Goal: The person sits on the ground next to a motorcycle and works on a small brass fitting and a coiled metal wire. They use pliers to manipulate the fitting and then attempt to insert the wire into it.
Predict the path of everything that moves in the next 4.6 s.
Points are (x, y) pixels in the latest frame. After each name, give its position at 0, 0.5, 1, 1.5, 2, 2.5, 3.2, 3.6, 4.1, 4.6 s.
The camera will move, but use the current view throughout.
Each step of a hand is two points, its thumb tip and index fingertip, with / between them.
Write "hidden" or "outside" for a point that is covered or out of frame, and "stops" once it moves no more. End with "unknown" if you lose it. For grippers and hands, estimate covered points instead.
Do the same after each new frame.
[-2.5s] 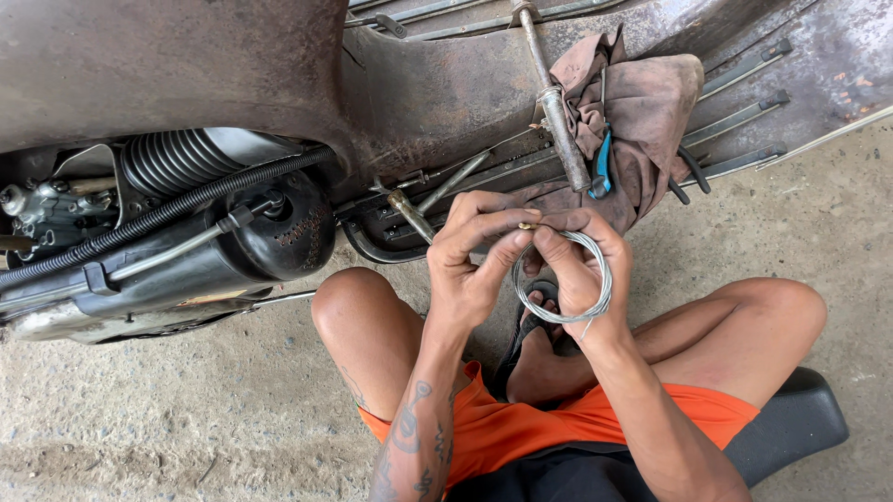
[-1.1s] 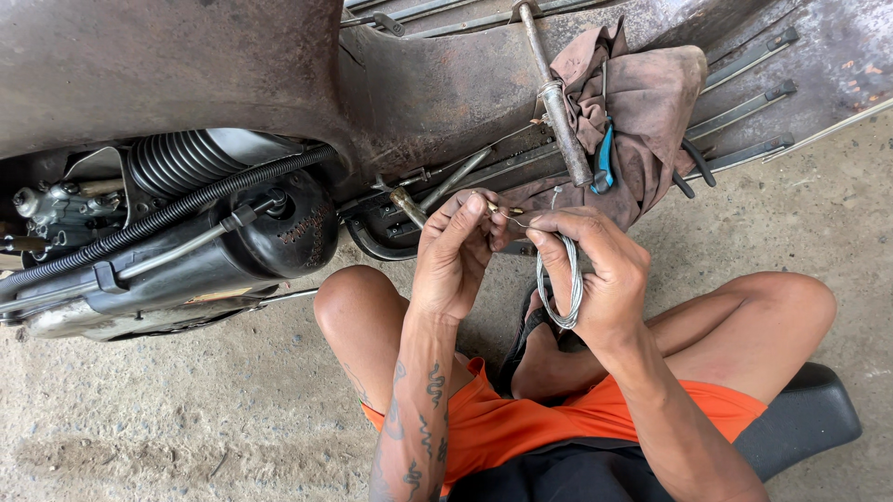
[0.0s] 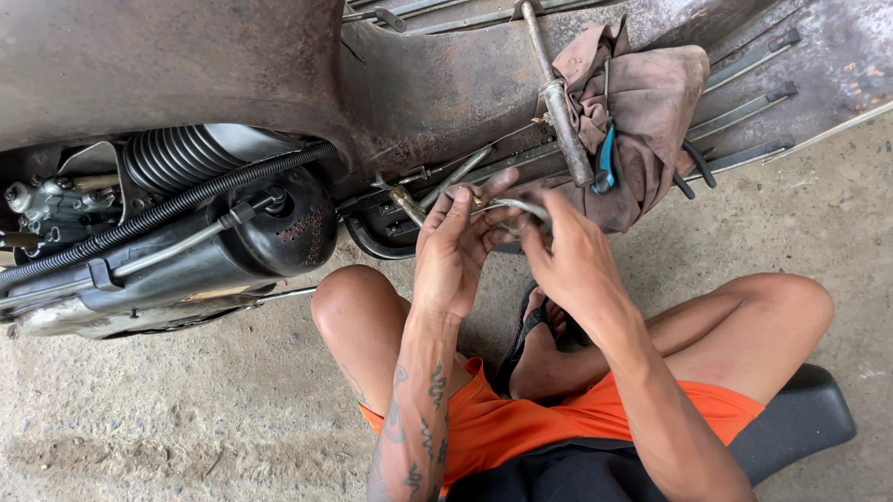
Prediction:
coiled metal wire: (522, 213) (532, 244) (531, 240) (528, 240) (525, 258) (527, 251) (518, 248) (519, 252) (527, 255) (533, 251)
small brass fitting: (477, 199) (475, 198) (489, 201) (496, 205) (451, 200) (476, 208) (494, 216) (489, 219) (499, 219) (495, 210)
left hand: (468, 188)/(483, 198) (462, 191)/(472, 195) (476, 192)/(492, 194) (481, 194)/(496, 196) (442, 191)/(454, 191) (461, 202)/(475, 199) (486, 210)/(488, 215) (484, 203)/(485, 217) (500, 207)/(497, 225) (499, 210)/(510, 205)
right hand: (538, 217)/(535, 199) (535, 223)/(523, 229) (533, 224)/(524, 232) (524, 223)/(519, 232) (514, 251)/(529, 266) (523, 234)/(513, 234) (517, 219)/(516, 209) (509, 230)/(503, 223) (523, 224)/(514, 218) (533, 210)/(527, 202)

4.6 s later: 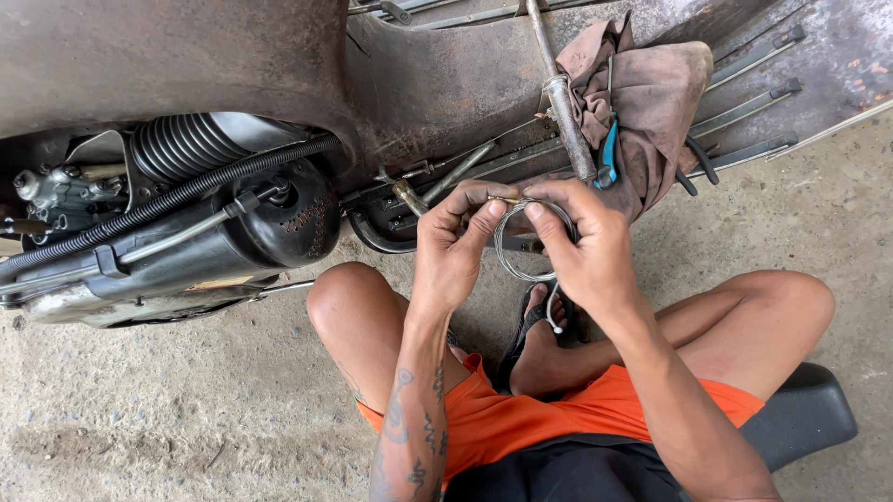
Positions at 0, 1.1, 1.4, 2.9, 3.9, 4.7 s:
coiled metal wire: (534, 240) (536, 249) (535, 226) (536, 232) (530, 245) (599, 234)
small brass fitting: (497, 198) (506, 217) (509, 203) (510, 204) (499, 208) (478, 236)
left hand: (501, 198)/(512, 194) (499, 203)/(492, 242) (503, 203)/(507, 211) (506, 199)/(504, 209) (515, 211)/(510, 207) (498, 215)/(491, 213)
right hand: (535, 199)/(529, 191) (528, 213)/(522, 205) (534, 198)/(531, 203) (545, 196)/(532, 213) (547, 207)/(529, 220) (626, 205)/(607, 217)

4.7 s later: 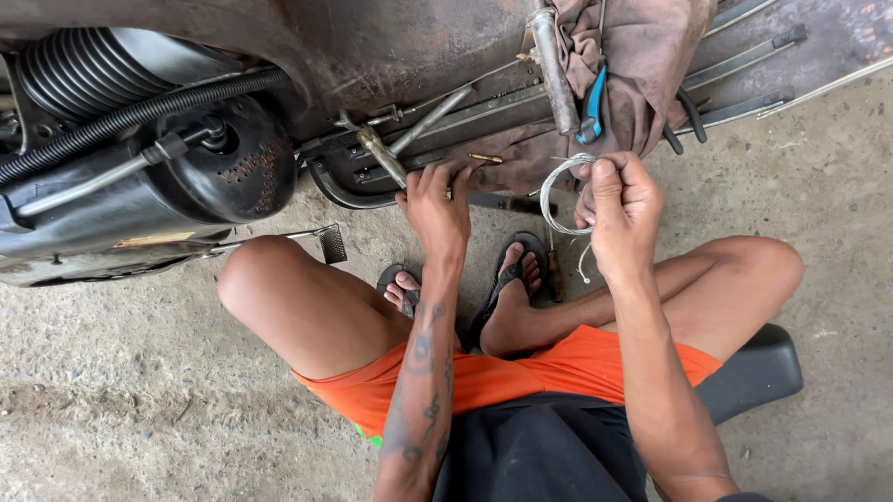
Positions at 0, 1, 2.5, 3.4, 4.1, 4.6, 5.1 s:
coiled metal wire: (573, 194) (587, 203) (532, 159) (520, 219) (535, 220) stops
small brass fitting: (448, 192) (509, 140) (488, 166) (486, 153) (496, 159) (490, 154) (488, 159)
left hand: (470, 170)/(462, 168) (514, 156)/(519, 125) (497, 168)/(500, 169) (485, 158)/(496, 140) (507, 169)/(501, 149) (494, 166)/(494, 148) (486, 168)/(488, 150)
right hand: (604, 162)/(584, 175) (602, 169)/(592, 172) (591, 148)/(567, 148) (541, 191)/(517, 162) (526, 175)/(537, 167) (520, 183)/(518, 169) (520, 179)/(512, 170)

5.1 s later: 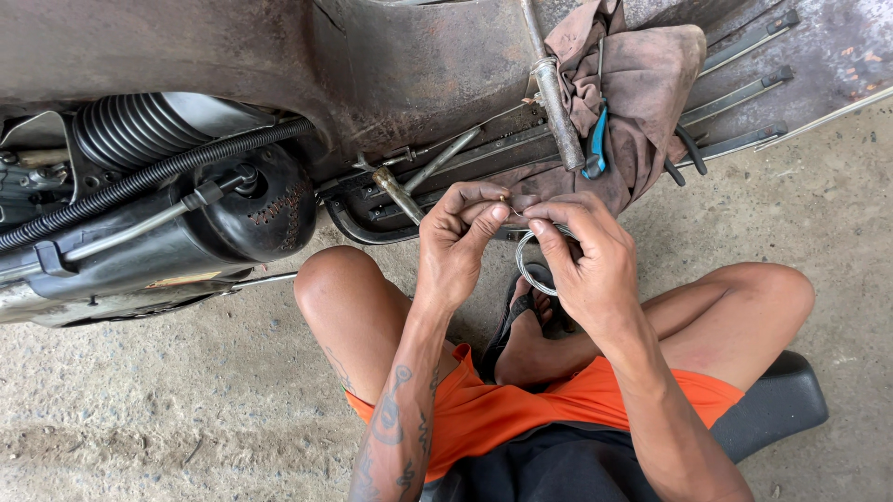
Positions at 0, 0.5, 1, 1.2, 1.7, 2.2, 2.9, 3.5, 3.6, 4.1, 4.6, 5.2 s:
small brass fitting: (502, 198) (506, 199) (507, 204) (507, 204) (508, 206) (514, 215) stops
left hand: (501, 207)/(502, 190) (511, 209)/(509, 182) (513, 212)/(511, 188) (513, 213)/(512, 189) (513, 215)/(512, 190) (515, 217)/(523, 198) (516, 219)/(517, 203) (517, 218)/(515, 205) (513, 216)/(503, 204) (514, 216)/(497, 216) stops

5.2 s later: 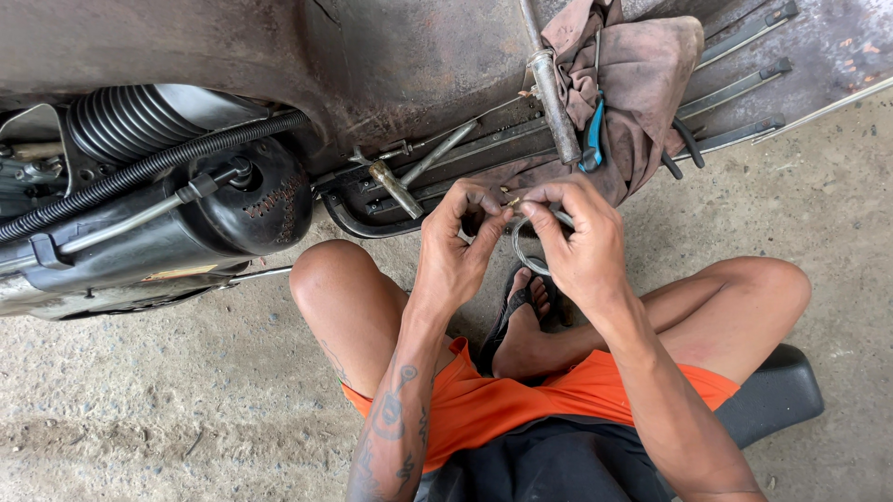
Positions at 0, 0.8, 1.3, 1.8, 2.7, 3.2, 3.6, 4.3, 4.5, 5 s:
coiled metal wire: (544, 241) (547, 245) (544, 248) (541, 265) (538, 262) (536, 255) (533, 257) (532, 252) stops
small brass fitting: (513, 202) (512, 204) (509, 206) (485, 199) (487, 203) (498, 209) stops
left hand: (511, 207)/(498, 212) (509, 210)/(496, 213) (506, 213)/(493, 218) (485, 207)/(473, 206) (486, 209)/(475, 205) (497, 216)/(486, 209) (498, 219)/(490, 226) (500, 216)/(504, 209) (499, 218)/(501, 208) (494, 219)/(495, 213)
right hand: (524, 202)/(527, 203) (525, 207)/(528, 206) (522, 209)/(524, 208) (517, 225)/(520, 224) (513, 220)/(514, 217) (510, 214)/(511, 211) stops

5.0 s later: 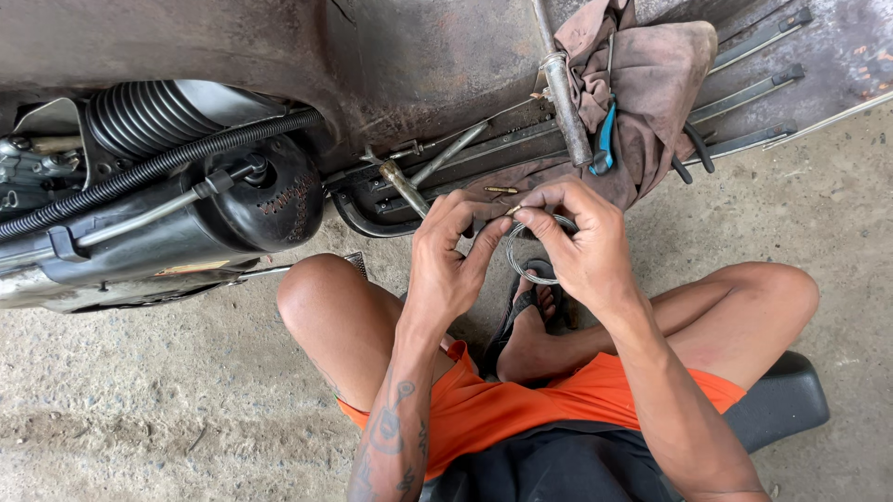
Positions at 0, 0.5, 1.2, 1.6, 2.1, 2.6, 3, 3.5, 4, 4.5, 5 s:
coiled metal wire: (540, 248) (535, 247) (532, 244) (539, 244) (547, 253) (548, 252) (549, 254) (548, 247) (544, 245) (545, 237) (542, 216)
small brass fitting: (512, 211) (502, 206) (505, 208) (511, 209) (494, 195) (498, 197) (497, 198) (499, 200) (516, 209) (481, 190) (510, 206)
left hand: (508, 217)/(509, 212) (502, 215)/(500, 211) (507, 217)/(503, 213) (512, 220)/(509, 218) (493, 203)/(499, 207) (491, 202)/(506, 213) (487, 204)/(504, 211) (490, 204)/(504, 202) (507, 213)/(513, 205) (478, 200)/(489, 197) (508, 216)/(511, 214)
right hand: (521, 208)/(526, 209) (521, 210)/(520, 189) (516, 207)/(522, 193) (523, 210)/(530, 197) (531, 213)/(526, 204) (528, 207)/(518, 199) (530, 208)/(519, 204) (530, 205)/(520, 200) (527, 204)/(523, 189) (531, 201)/(528, 185) (576, 168)/(574, 156)

